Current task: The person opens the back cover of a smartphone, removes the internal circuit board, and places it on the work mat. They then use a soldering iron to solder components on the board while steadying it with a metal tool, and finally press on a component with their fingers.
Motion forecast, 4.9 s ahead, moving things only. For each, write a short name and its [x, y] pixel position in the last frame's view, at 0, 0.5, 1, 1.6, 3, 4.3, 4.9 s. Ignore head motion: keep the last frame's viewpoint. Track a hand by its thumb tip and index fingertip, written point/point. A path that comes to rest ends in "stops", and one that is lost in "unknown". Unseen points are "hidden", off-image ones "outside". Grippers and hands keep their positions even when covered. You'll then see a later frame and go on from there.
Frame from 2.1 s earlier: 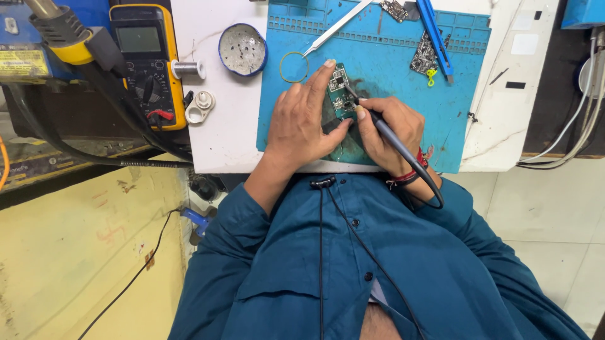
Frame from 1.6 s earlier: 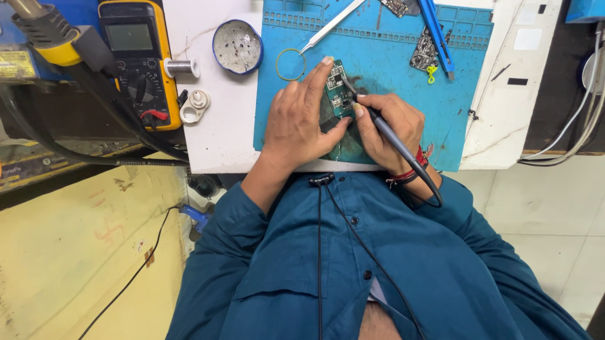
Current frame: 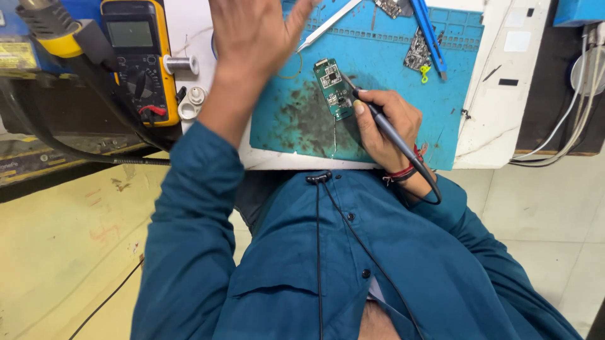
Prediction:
grey soldering iron: [387, 127] [388, 127] [387, 127] [400, 121] [394, 124] [388, 123] [385, 125]
metal tweezers: [331, 22] [331, 22] [331, 22] [343, 11] [208, 58] [292, 80] [294, 81]
right hand: [358, 101]/[364, 94] [358, 102]/[365, 93] [358, 102]/[365, 92] [377, 96]/[384, 85] [368, 100]/[377, 89] [354, 103]/[363, 98] [350, 103]/[360, 98]

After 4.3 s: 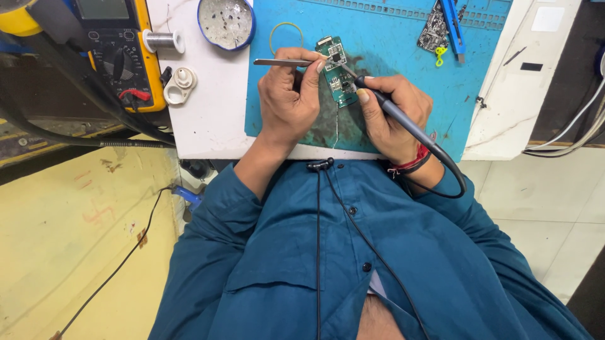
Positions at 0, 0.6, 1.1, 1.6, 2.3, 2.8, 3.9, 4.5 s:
grey soldering iron: [396, 112] [393, 114] [391, 115] [392, 116] [384, 117] stops
metal tweezers: [291, 62] [293, 63] [286, 59] [285, 58] [286, 57] [284, 56] [281, 55] [279, 54]
left hand: [319, 58]/[316, 57] [319, 59]/[314, 57] [315, 58]/[309, 56] [313, 58]/[307, 55] [313, 58]/[306, 52] [312, 57]/[305, 52] stops
right hand: [360, 88]/[370, 82] [356, 89]/[366, 83] [353, 91]/[363, 83] [360, 90]/[370, 82] [354, 89]/[361, 89] [350, 91]/[357, 89] stops

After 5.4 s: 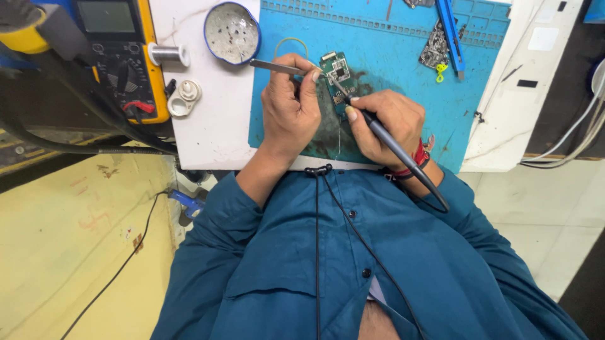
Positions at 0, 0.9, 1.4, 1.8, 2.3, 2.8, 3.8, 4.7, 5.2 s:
right hand: [351, 107]/[357, 102] [347, 105]/[354, 99] [346, 107]/[353, 99] [346, 107]/[352, 99] [347, 108]/[353, 101] [353, 102]/[362, 91] [350, 102]/[362, 88] [354, 101]/[364, 97] [355, 100]/[363, 95]

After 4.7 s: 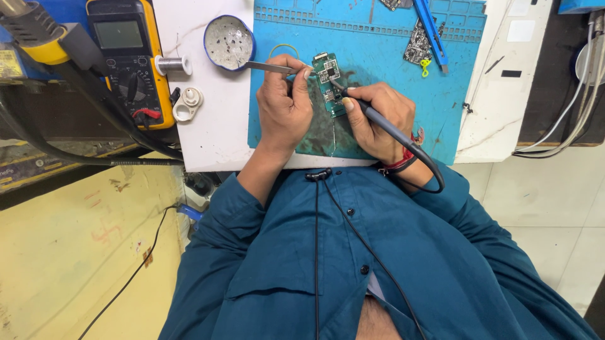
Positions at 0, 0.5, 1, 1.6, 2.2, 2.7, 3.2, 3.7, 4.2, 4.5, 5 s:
metal tweezers: [283, 69] [283, 69] [282, 69] [283, 70] [282, 70] [281, 70] [286, 71] [287, 73] [288, 72] [293, 74] [297, 76]
left hand: [304, 70]/[298, 64] [304, 70]/[298, 64] [305, 71]/[299, 64] [305, 72]/[299, 65] [305, 71]/[299, 64] [306, 71]/[299, 66] [310, 72]/[303, 67] [311, 72]/[305, 69] [311, 73]/[305, 68] [315, 75]/[310, 70] [318, 76]/[313, 71]

